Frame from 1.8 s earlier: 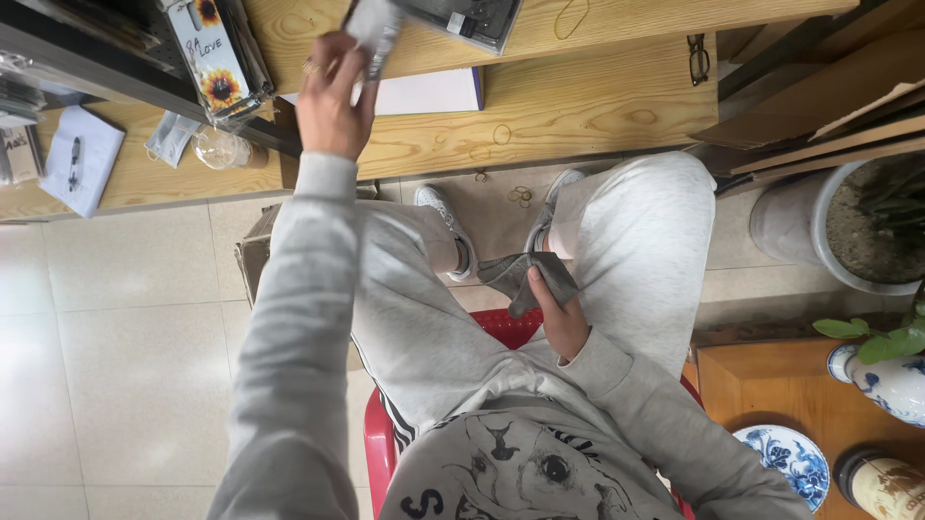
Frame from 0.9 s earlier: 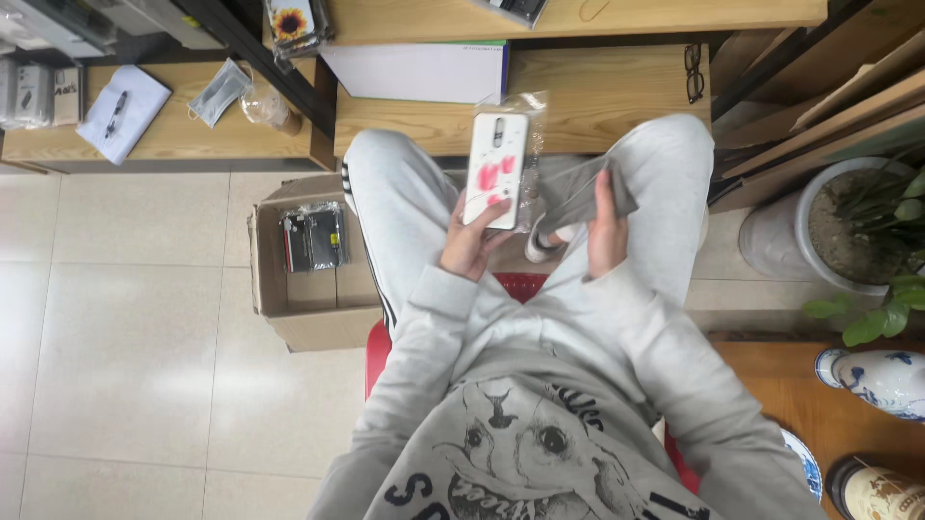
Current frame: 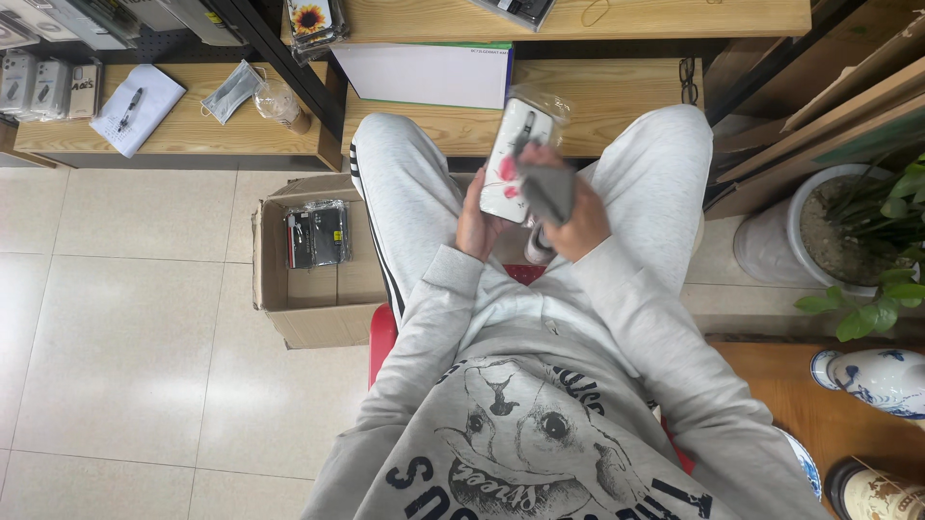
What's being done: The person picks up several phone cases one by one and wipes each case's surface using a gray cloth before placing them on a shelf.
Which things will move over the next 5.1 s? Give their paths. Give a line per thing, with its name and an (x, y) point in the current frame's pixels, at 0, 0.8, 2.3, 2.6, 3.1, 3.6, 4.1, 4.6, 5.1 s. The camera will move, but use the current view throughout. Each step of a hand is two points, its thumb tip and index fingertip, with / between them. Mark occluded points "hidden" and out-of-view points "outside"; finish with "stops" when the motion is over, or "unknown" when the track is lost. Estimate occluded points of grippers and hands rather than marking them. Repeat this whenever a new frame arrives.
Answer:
white phone case with red flowers in clear wrapper: (515, 157) (533, 165) (518, 156) (513, 155) (516, 158) (523, 154) (523, 164) (522, 154) (536, 176)
gray cloth: (548, 189) (552, 185) (507, 220) (536, 194) (543, 194) (527, 213) (553, 186) (517, 213) (573, 173)
left hand: (484, 169)/(506, 164) (497, 172)/(528, 166) (460, 169)/(513, 161) (464, 159)/(510, 154) (471, 159)/(515, 155) (479, 162)/(512, 156) (478, 161)/(526, 170) (467, 164)/(518, 161) (518, 182)/(540, 161)
right hand: (538, 195)/(529, 167) (535, 189)/(529, 158) (496, 225)/(481, 197) (522, 197)/(510, 167) (532, 192)/(519, 164) (514, 212)/(499, 180) (536, 189)/(530, 157) (508, 215)/(490, 183) (555, 173)/(558, 136)

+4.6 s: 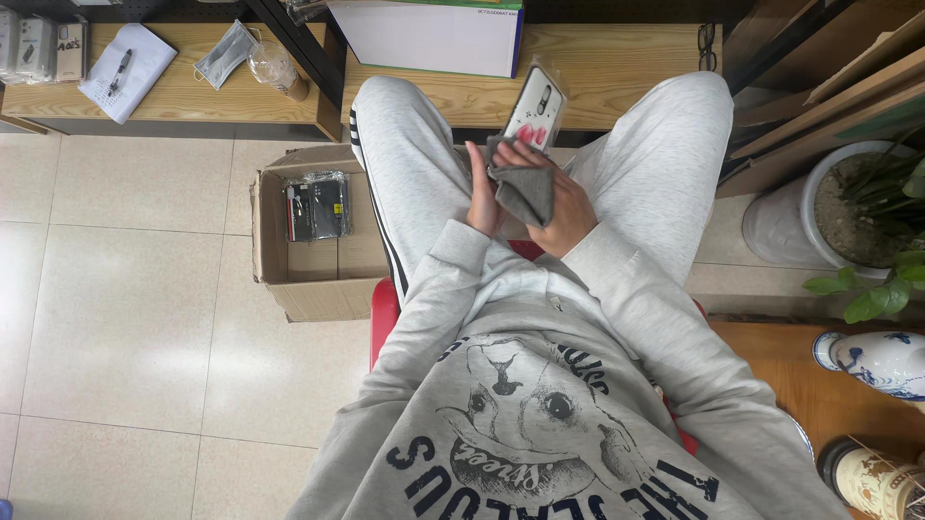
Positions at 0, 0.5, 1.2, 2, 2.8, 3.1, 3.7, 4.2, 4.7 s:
white phone case with red flowers in clear wrapper: (529, 127) (543, 151) (548, 153) (554, 123) (529, 128) (538, 143) (518, 121) (532, 141) (528, 140)
gray cloth: (523, 189) (582, 146) (593, 141) (555, 164) (543, 171) (581, 149) (531, 181) (591, 146) (574, 155)
left hand: (471, 137)/(524, 134) (524, 156)/(548, 135) (526, 157)/(549, 142) (515, 147)/(532, 130) (494, 141)/(510, 122) (499, 150)/(514, 131) (478, 137)/(502, 119) (495, 149)/(528, 138) (490, 144)/(522, 134)
right hand: (514, 191)/(495, 157) (564, 147)/(568, 107) (571, 141)/(572, 103) (542, 164)/(534, 130) (531, 174)/(515, 138) (560, 146)/(558, 108) (519, 184)/(503, 151) (573, 146)/(574, 106) (557, 155)/(554, 119)

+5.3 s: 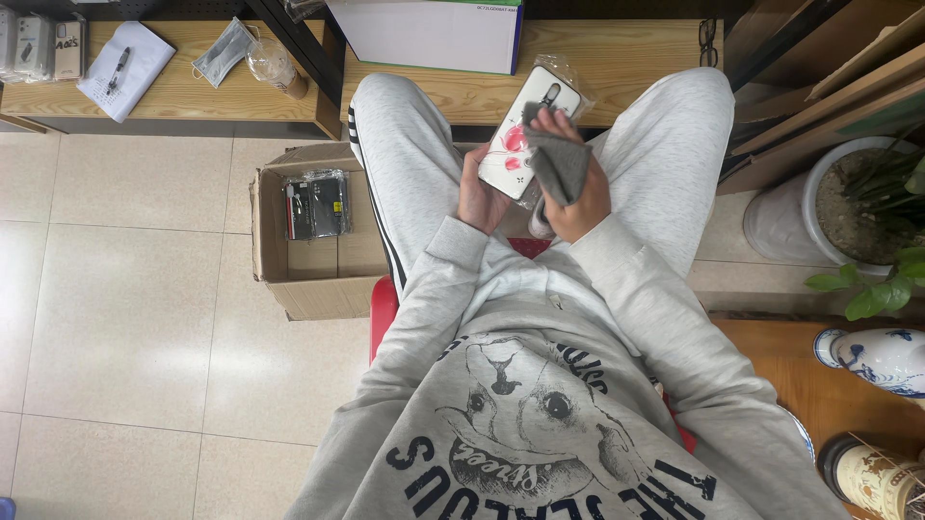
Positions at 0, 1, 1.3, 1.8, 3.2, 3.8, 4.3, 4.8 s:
white phone case with red flowers in clear wrapper: (525, 133) (539, 144) (553, 153) (515, 126) (541, 139) (540, 167) (519, 128) (493, 122)
gray cloth: (558, 163) (555, 158) (593, 138) (552, 166) (549, 158) (574, 145) (569, 154) (531, 181)
left hand: (489, 138)/(515, 132) (519, 153)/(532, 132) (544, 183)/(555, 138) (497, 135)/(507, 127) (518, 143)/(530, 131) (523, 158)/(542, 142) (488, 138)/(511, 129) (463, 134)/(492, 126)
right hand: (541, 162)/(531, 125) (542, 159)/(534, 121) (578, 139)/(580, 96) (538, 167)/(525, 132) (525, 165)/(530, 115) (554, 148)/(563, 100) (547, 167)/(546, 149) (513, 187)/(502, 151)

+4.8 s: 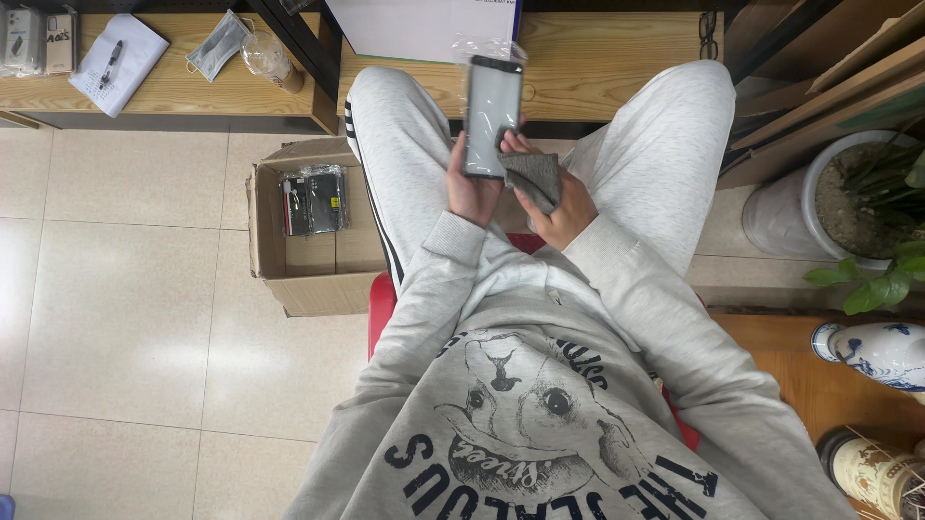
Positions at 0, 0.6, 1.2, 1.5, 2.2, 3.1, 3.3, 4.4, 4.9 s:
white phone case with red flowers in clear wrapper: (493, 117) (518, 120) (541, 158) (540, 121) (516, 121) (560, 147) (564, 148) hidden hidden
gray cloth: (532, 176) (515, 192) (581, 136) (527, 179) (549, 166) (600, 128) (602, 128) (575, 144) (567, 153)
left hand: (462, 129)/(492, 120) (501, 149)/(505, 131) (512, 143)/(551, 135) (485, 134)/(497, 125) (491, 130)/(503, 124) (548, 169)/(560, 139) (548, 168)/(560, 137) unknown
right hand: (513, 182)/(502, 146) (495, 205)/(484, 163) (563, 138)/(572, 88) (507, 186)/(502, 138) (537, 165)/(530, 117) (607, 116)/(600, 84) (608, 110)/(597, 87) (591, 127)/(595, 122) (582, 138)/(575, 136)

